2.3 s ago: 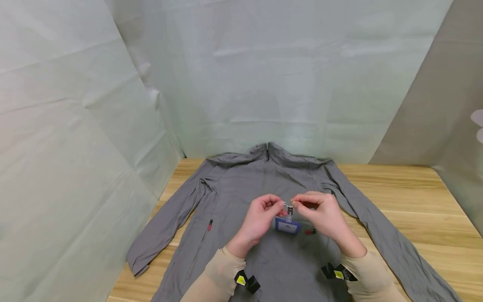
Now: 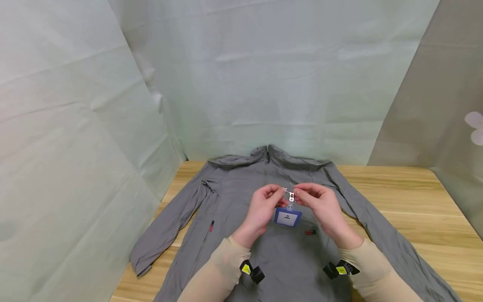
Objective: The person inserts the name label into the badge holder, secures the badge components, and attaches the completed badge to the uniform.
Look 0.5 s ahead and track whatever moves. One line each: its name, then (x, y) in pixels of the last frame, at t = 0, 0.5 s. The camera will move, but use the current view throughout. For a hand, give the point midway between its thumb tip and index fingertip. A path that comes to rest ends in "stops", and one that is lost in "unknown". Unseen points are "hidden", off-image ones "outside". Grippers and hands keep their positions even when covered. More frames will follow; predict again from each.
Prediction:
right hand: (287, 190) (294, 183)

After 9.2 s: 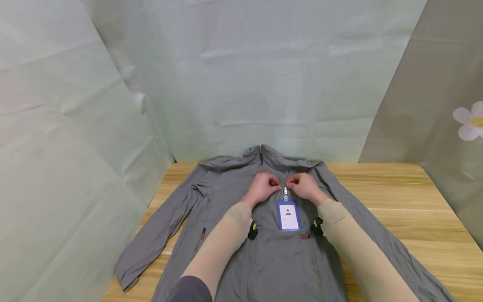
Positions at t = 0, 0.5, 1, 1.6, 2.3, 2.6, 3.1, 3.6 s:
blue ID badge holder with metal clip: (288, 214) (288, 214) (287, 214) (283, 214) stops

